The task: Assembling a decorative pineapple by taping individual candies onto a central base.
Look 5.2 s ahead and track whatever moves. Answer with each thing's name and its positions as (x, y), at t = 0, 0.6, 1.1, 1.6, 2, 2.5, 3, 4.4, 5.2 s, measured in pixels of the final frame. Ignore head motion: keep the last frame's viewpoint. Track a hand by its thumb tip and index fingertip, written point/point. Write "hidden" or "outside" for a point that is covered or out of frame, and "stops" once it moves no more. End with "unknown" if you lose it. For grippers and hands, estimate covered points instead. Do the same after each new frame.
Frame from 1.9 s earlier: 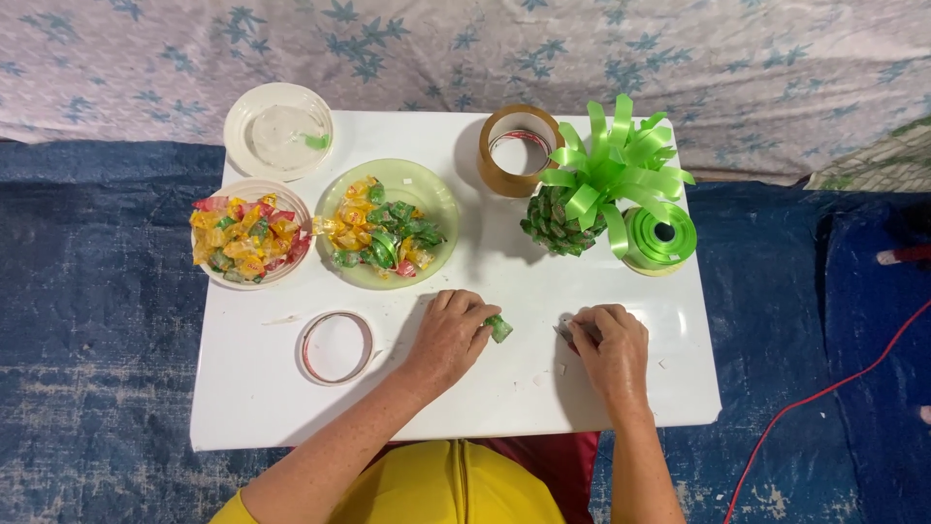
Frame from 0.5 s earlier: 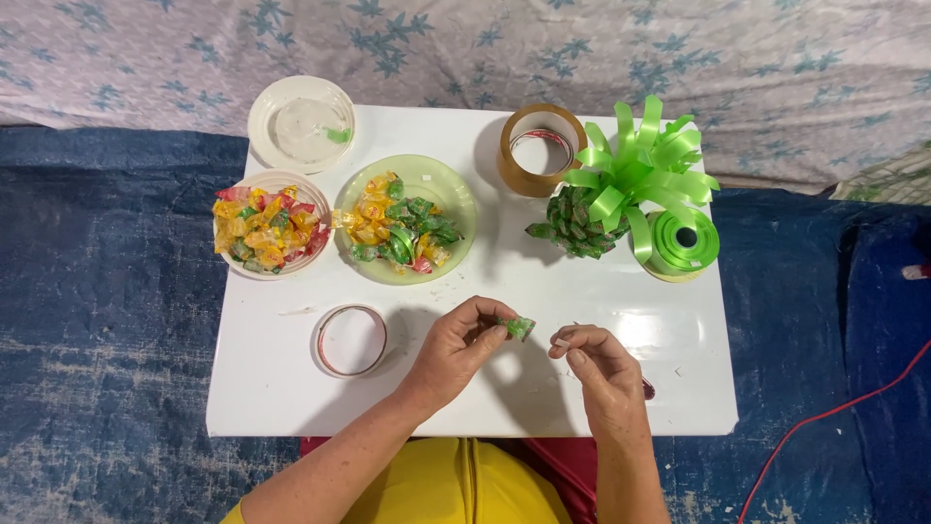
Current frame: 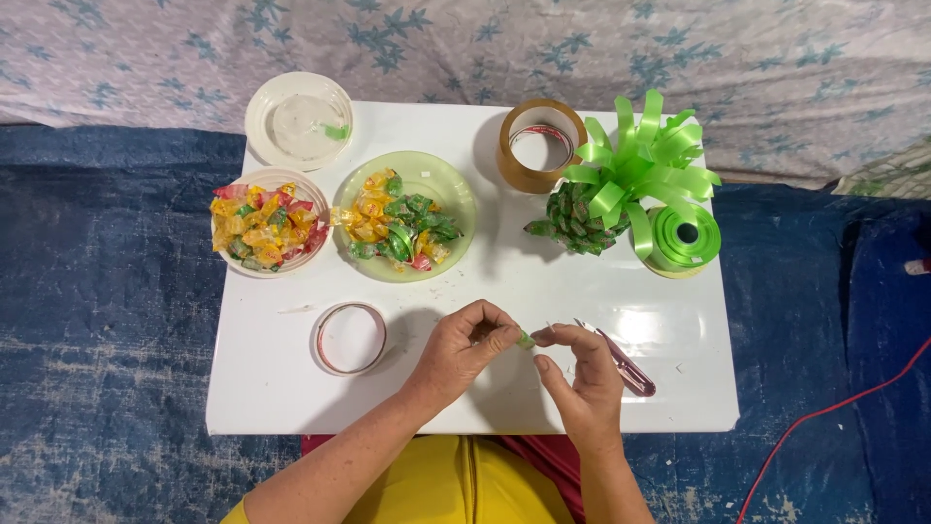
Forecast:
green wrapped candy: (524, 339) (520, 327) (524, 330) (525, 329) (514, 323) (509, 317) (517, 331) (540, 343) (544, 357)
left hand: (514, 338)/(512, 338) (510, 319)/(514, 306) (514, 321)/(525, 317) (514, 322)/(527, 319) (523, 342)/(527, 320) (515, 332)/(522, 313) (527, 349)/(536, 333) (537, 358)/(548, 334) (544, 377)/(553, 356)
right hand: (535, 365)/(552, 334) (552, 344)/(546, 340) (542, 348)/(534, 342) (544, 348)/(534, 338) (543, 348)/(534, 337) (541, 352)/(528, 328) (536, 352)/(539, 344) (587, 393)/(597, 378) (564, 362)/(568, 360)

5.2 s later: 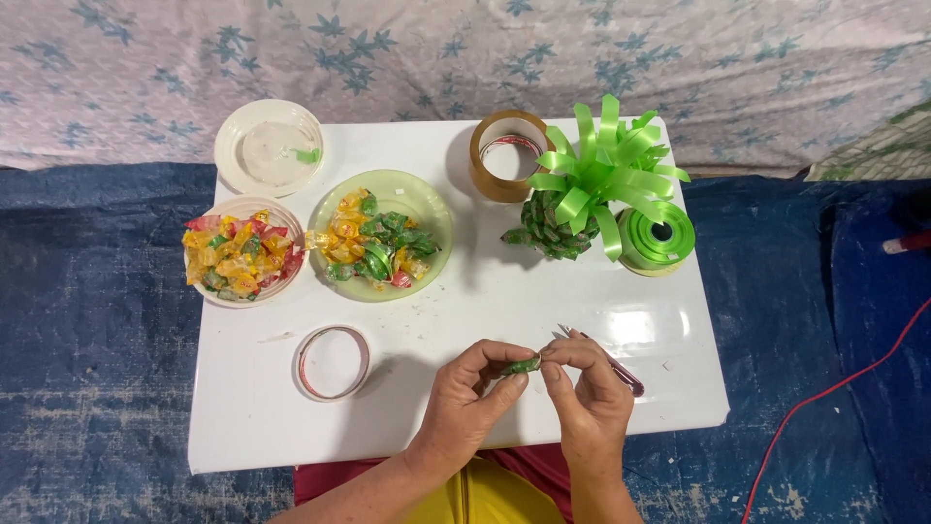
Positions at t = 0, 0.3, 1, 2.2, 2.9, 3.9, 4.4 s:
left hand: (523, 386)/(531, 364) (525, 385)/(532, 366) (512, 363)/(524, 344) (521, 375)/(534, 337) (521, 373)/(533, 335) stops

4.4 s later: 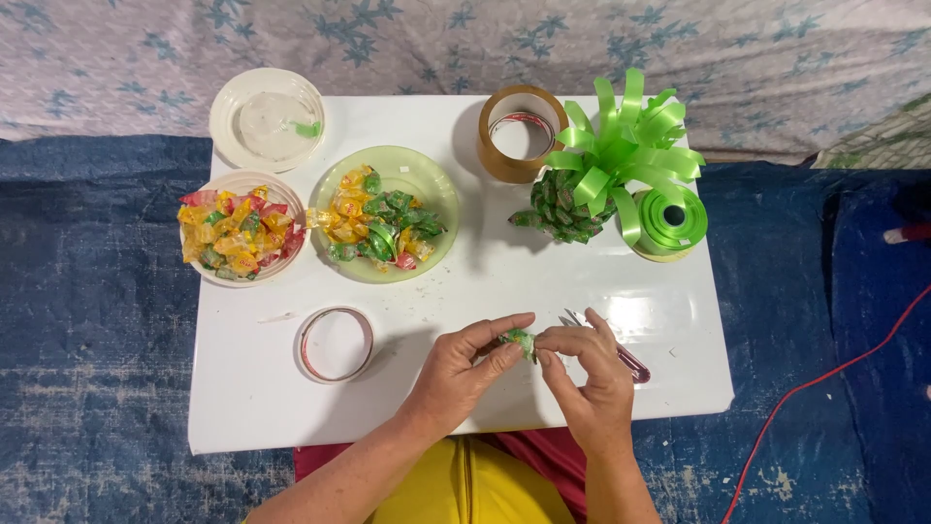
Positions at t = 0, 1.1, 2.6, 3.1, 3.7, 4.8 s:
left hand: (520, 355)/(534, 322) (527, 368)/(526, 352) (519, 352)/(513, 347) (515, 351)/(513, 345) (515, 346)/(514, 333) (515, 339)/(511, 331)
right hand: (540, 357)/(538, 352) (560, 352)/(542, 357) (528, 363)/(528, 355) (528, 359)/(527, 355) (532, 346)/(528, 340) (529, 342)/(527, 335)

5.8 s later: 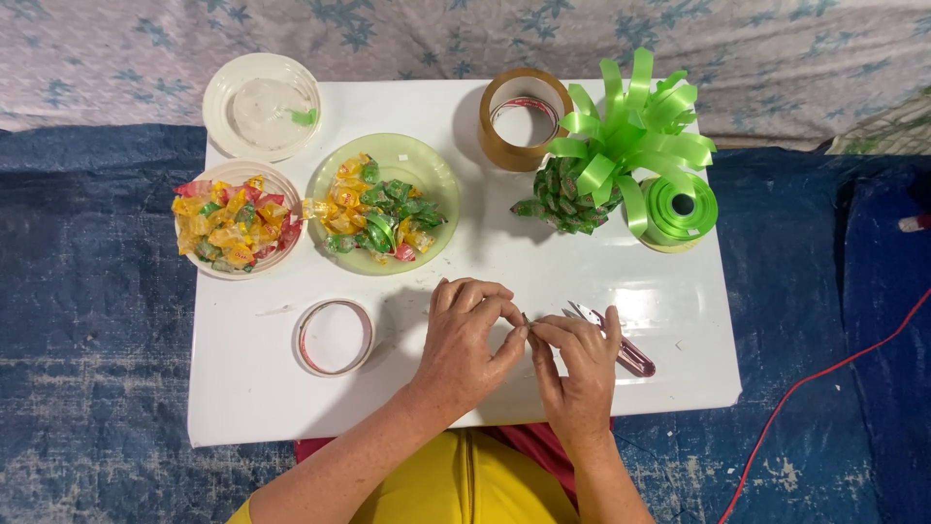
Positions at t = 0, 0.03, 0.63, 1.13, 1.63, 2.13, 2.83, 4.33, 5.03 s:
green wrapped candy: (527, 322) (527, 322) (528, 321) (528, 324) (526, 328) (523, 339) (524, 349) (526, 341) (542, 333)
left hand: (518, 333)/(516, 325) (518, 333)/(515, 325) (521, 334)/(516, 325) (522, 333)/(517, 326) (520, 329)/(514, 324) (517, 333)/(514, 328) (513, 337)/(511, 334) (511, 332)/(514, 337) (497, 298)/(492, 282)
right hand: (531, 344)/(531, 332) (531, 344)/(532, 332) (533, 344)/(531, 331) (528, 340)/(531, 335) (528, 338)/(528, 332) (535, 334)/(531, 337) (535, 331)/(523, 340) (547, 328)/(526, 332) (552, 341)/(553, 329)

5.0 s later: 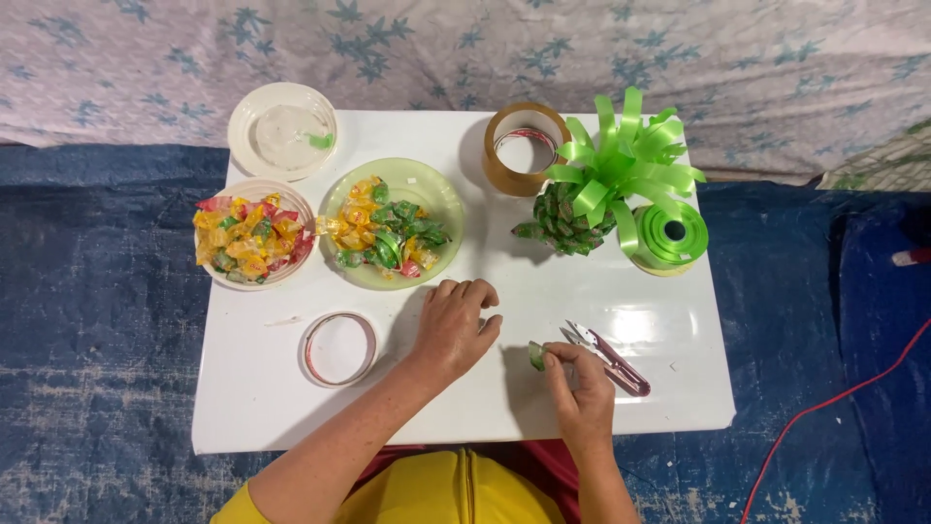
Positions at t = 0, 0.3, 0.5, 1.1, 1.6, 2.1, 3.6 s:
green wrapped candy: (537, 355) (552, 342) (545, 338) (547, 317) stops
green candy pineapple with ribbon leaves: (575, 210) (575, 210) (575, 210) (575, 210) (573, 201) (590, 200) (619, 215)
left hand: (494, 320)/(490, 305) (493, 282)/(495, 246) (500, 250)/(507, 211) (513, 250)/(513, 224) (515, 228)/(527, 212) (536, 239)/(539, 225) (542, 288)/(543, 216)
right hand: (547, 363)/(548, 351) (563, 349)/(564, 336) (544, 339)/(550, 326) (578, 270)/(625, 229) (540, 243)/(611, 187) (576, 247)/(605, 195) (634, 263)/(612, 188)

